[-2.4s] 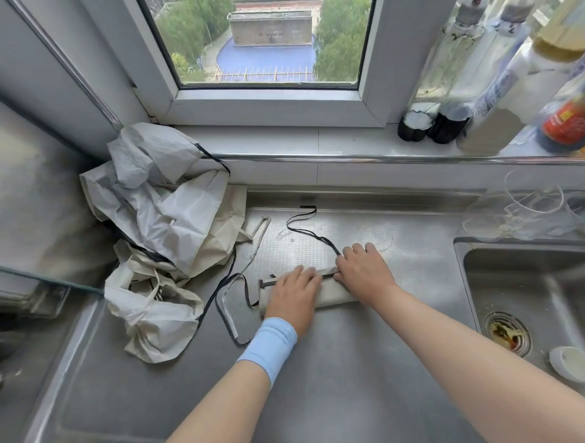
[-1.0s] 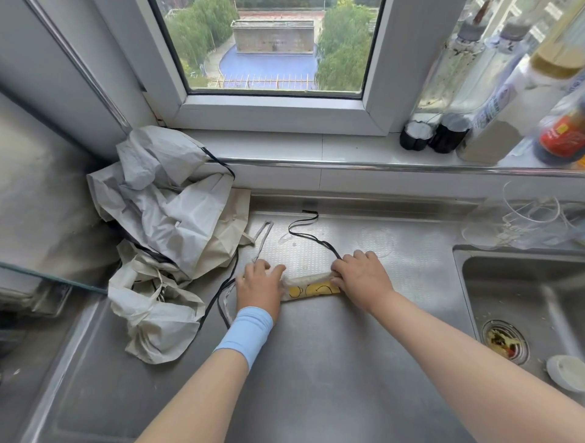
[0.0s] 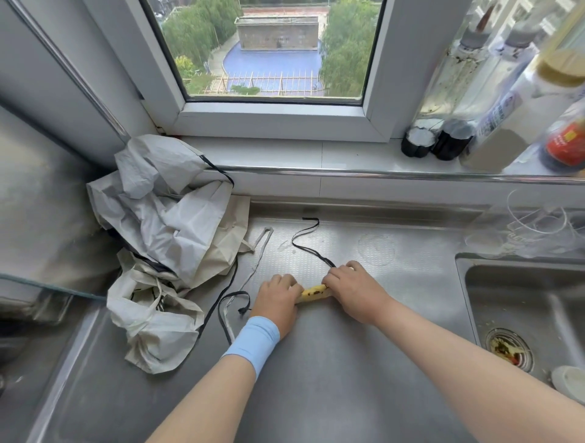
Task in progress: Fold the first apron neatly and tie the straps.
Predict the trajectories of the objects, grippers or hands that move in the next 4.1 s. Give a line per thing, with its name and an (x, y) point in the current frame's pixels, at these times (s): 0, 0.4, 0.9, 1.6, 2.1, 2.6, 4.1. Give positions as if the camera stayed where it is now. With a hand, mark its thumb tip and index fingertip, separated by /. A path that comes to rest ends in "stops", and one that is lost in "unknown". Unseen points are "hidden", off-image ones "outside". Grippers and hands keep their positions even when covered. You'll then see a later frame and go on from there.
beige apron with yellow print and black straps: (313, 294) (283, 313) (212, 341) (199, 352) (210, 292) (166, 300) (154, 308)
left hand: (290, 307)/(298, 296) (272, 327)/(279, 321) (200, 374)/(220, 350) (193, 341)/(217, 322) (224, 299)/(235, 274) (156, 269)/(196, 273) (154, 344)/(169, 280)
right hand: (335, 288)/(330, 288) (301, 311)/(297, 298) (248, 325)/(233, 300) (194, 325)/(208, 330) (180, 252)/(194, 258) (177, 288)/(171, 287) (186, 319)/(189, 329)

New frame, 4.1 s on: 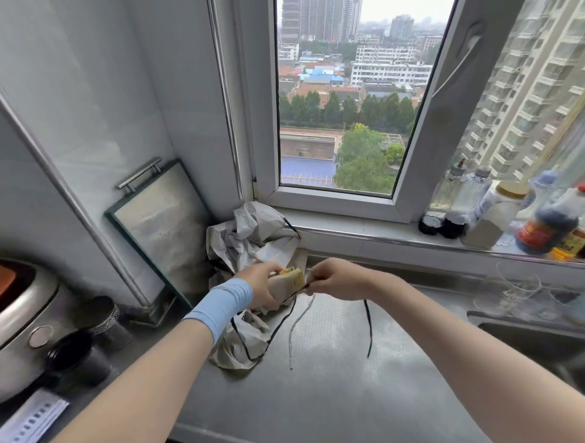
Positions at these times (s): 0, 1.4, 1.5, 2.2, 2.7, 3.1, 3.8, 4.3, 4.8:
beige apron with yellow print and black straps: (285, 285) (298, 318) (302, 321) (292, 316) (339, 333) (344, 368) (362, 393) (365, 397) (363, 391)
left hand: (279, 310)/(286, 277) (296, 295)/(301, 304) (299, 297)/(310, 300) (285, 293)/(288, 302) (330, 330)/(338, 319) (342, 354)/(343, 360) (351, 367)/(351, 364) (358, 376)/(367, 373) (352, 376)/(357, 371)
right hand: (309, 289)/(310, 295) (320, 308)/(322, 314) (315, 298)/(321, 308) (316, 319)/(315, 320) (341, 308)/(329, 334) (337, 359)/(335, 350) (364, 371)/(379, 369) (368, 364)/(364, 362) (359, 362)/(350, 346)

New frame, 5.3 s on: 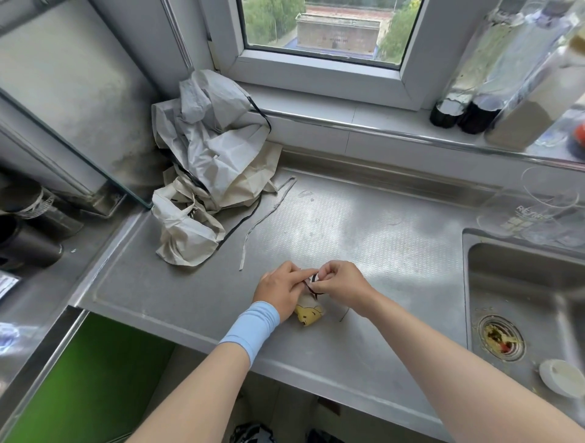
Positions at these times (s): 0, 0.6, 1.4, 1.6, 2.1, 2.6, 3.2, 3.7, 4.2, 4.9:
beige apron with yellow print and black straps: (308, 307) (306, 306) (310, 306) (302, 292) (294, 284) (296, 285) (300, 284) (302, 285) (312, 297) (311, 296)
left hand: (301, 281)/(318, 271) (301, 281)/(306, 286) (299, 282)/(304, 278) (277, 289)/(283, 294) (286, 284)/(279, 298) (300, 282)/(291, 286) (282, 284)/(280, 284) (287, 272)/(288, 279) (280, 281)/(283, 290) (316, 306)/(312, 280)
right hand: (312, 288)/(322, 280) (303, 278)/(322, 294) (307, 285)/(309, 291) (317, 282)/(320, 285) (319, 256)/(317, 260) (309, 274)/(317, 302) (316, 279)/(323, 288) (328, 280)/(322, 286) (336, 283)/(331, 292) (304, 276)/(320, 304)

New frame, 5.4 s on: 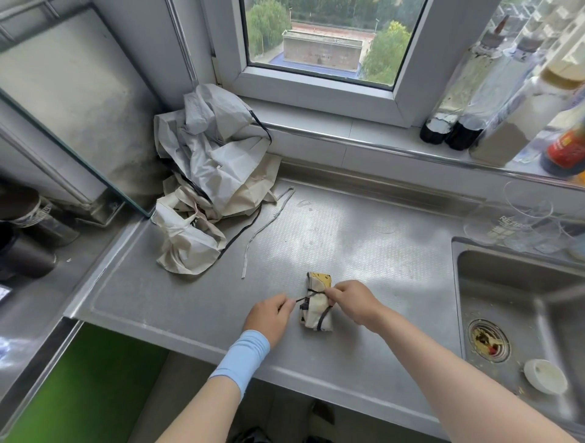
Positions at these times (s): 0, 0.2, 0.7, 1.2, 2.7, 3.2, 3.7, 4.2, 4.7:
beige apron with yellow print and black straps: (318, 302) (317, 305) (320, 308) (321, 305) (335, 308) (333, 309) stops
left hand: (291, 300)/(280, 316) (281, 298)/(273, 314) (327, 273)/(329, 282) (326, 287)/(328, 295) (322, 290)/(326, 293) (325, 284)/(329, 292) (303, 284)/(313, 291) (307, 289)/(314, 296) (306, 285)/(316, 289)
right hand: (328, 288)/(334, 305) (328, 291)/(334, 308) (328, 283)/(328, 278) (327, 277)/(329, 283) (330, 295)/(332, 293) (325, 295)/(325, 292) (339, 287)/(346, 299) (341, 295)/(345, 301) (342, 292)/(348, 301)

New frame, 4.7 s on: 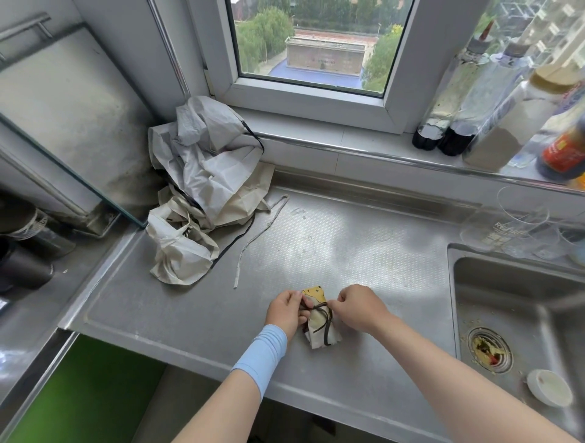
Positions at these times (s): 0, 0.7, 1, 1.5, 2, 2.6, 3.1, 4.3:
beige apron with yellow print and black straps: (320, 318) (301, 309) (290, 302) (226, 190) outside outside hidden outside
left hand: (297, 295)/(306, 299) (299, 329)/(295, 293) (275, 316)/(286, 287) (223, 213)/(226, 177) outside outside unknown
right hand: (333, 302)/(339, 312) (305, 324)/(312, 292) (298, 319)/(298, 297) (238, 178)/(227, 168) outside outside unknown

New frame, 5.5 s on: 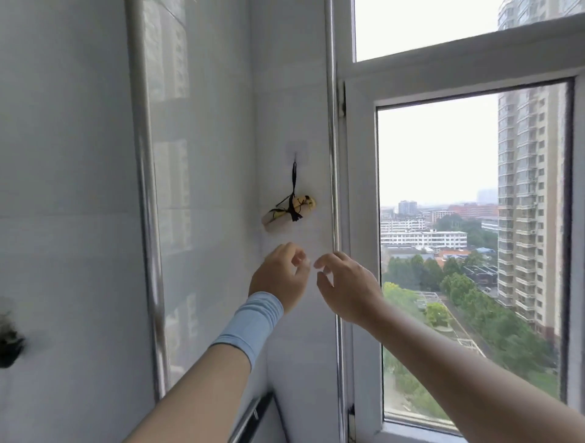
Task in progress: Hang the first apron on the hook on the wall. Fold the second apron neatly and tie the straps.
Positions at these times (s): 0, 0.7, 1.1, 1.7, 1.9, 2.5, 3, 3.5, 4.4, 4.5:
left hand: (304, 257)/(303, 258) outside outside outside outside outside outside outside unknown
right hand: (321, 270)/(314, 264) outside outside outside outside outside outside unknown

